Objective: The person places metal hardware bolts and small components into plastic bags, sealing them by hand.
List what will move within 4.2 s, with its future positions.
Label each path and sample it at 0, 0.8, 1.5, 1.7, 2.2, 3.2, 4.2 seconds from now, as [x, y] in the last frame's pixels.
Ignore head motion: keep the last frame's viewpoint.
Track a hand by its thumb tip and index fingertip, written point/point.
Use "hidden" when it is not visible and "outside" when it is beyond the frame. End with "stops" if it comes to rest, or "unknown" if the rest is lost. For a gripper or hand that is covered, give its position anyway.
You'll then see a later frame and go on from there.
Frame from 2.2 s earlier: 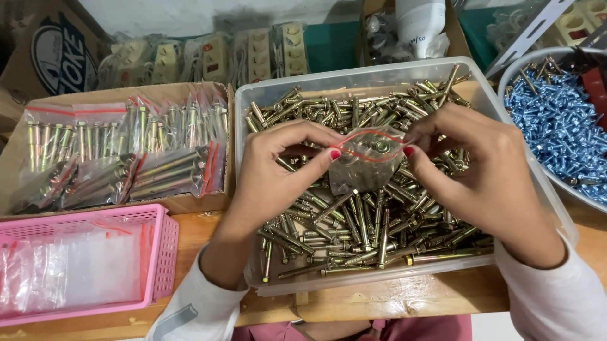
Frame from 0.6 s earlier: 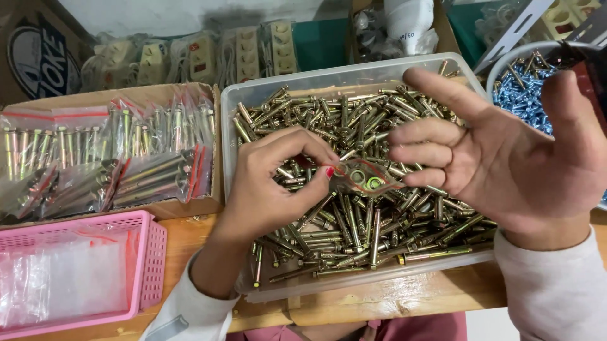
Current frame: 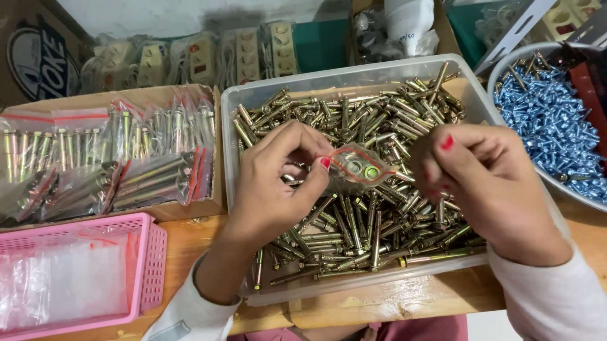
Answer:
clear red-zip bag of bolts: [359, 170] [353, 177] [359, 186] [358, 189] [351, 186] [357, 196] [366, 206]
left hand: [323, 163]/[320, 163] [321, 168]/[319, 169] [339, 191]/[345, 184] [338, 182]/[344, 173] [331, 178]/[334, 179] [356, 200]/[355, 184] [363, 200]/[356, 210]
right hand: [436, 142]/[436, 191] [374, 185]/[365, 168] [396, 178]/[383, 182] [386, 173]/[382, 180] [376, 176]/[376, 180] [366, 202]/[359, 186] [380, 212]/[383, 202]

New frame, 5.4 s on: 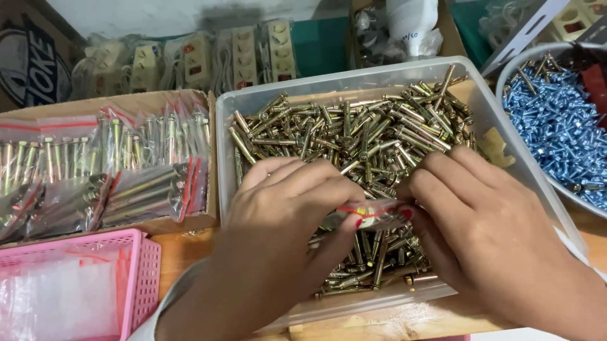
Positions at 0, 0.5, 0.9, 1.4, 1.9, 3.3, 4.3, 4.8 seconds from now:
clear red-zip bag of bolts: [376, 215] [384, 232] [383, 223] [387, 230] [387, 230] [389, 219] [387, 219] [386, 224]
left hand: [355, 216]/[359, 203] [365, 217]/[355, 227] [336, 207]/[351, 213] [363, 220]/[364, 229] [369, 217]/[366, 223] [400, 227]/[400, 216] [398, 214]/[393, 213] [384, 223]/[390, 226]
right hand: [412, 205]/[415, 203] [400, 227]/[416, 229] [378, 234]/[381, 209] [385, 229]/[385, 219] [383, 222]/[387, 222] [411, 224]/[405, 223] [408, 207]/[405, 206] [401, 217]/[402, 210]

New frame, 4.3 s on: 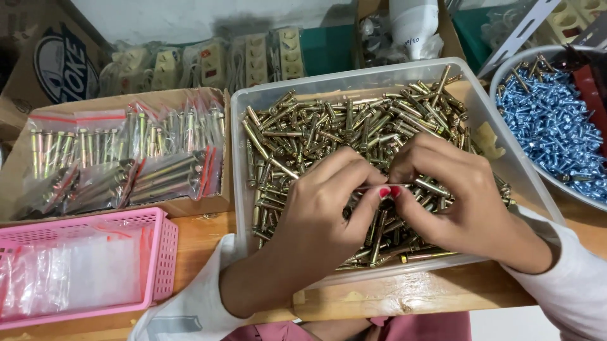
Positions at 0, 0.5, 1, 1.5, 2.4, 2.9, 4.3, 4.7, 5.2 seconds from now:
clear red-zip bag of bolts: [376, 192] [374, 196] [375, 195] [370, 194] [374, 177] [371, 177] [376, 184] [383, 188] [384, 182]
left hand: [383, 185]/[380, 186] [372, 194]/[376, 195] [373, 190]/[376, 191] [360, 190]/[369, 185] [364, 176]/[364, 174] [365, 174]/[365, 176] [356, 179]/[359, 182] [368, 178]/[370, 183] [372, 178]/[371, 185]
right hand: [395, 183]/[393, 184] [388, 191]/[389, 186] [396, 188]/[393, 188] [393, 182]/[390, 183] [388, 170]/[386, 169] [386, 171]/[381, 171] [389, 182]/[379, 182] [410, 185]/[397, 181] [388, 180]/[390, 182]

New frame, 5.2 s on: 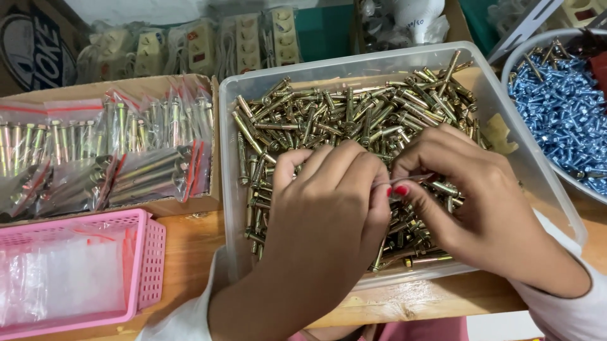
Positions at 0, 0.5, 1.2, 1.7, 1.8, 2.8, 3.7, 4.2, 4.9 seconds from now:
clear red-zip bag of bolts: [393, 186] [390, 184] [363, 182] [367, 168] [370, 170] outside outside [12, 186] outside
left hand: [381, 183]/[378, 190] [374, 178]/[372, 186] [362, 195]/[353, 144] [355, 193]/[328, 194] [360, 198]/[336, 201] outside outside outside outside
right hand: [396, 182]/[398, 185] [404, 178]/[402, 172] [411, 167]/[400, 164] [414, 155]/[408, 160] [388, 180]/[381, 151] [5, 99]/[54, 52] outside outside/[8, 161] outside

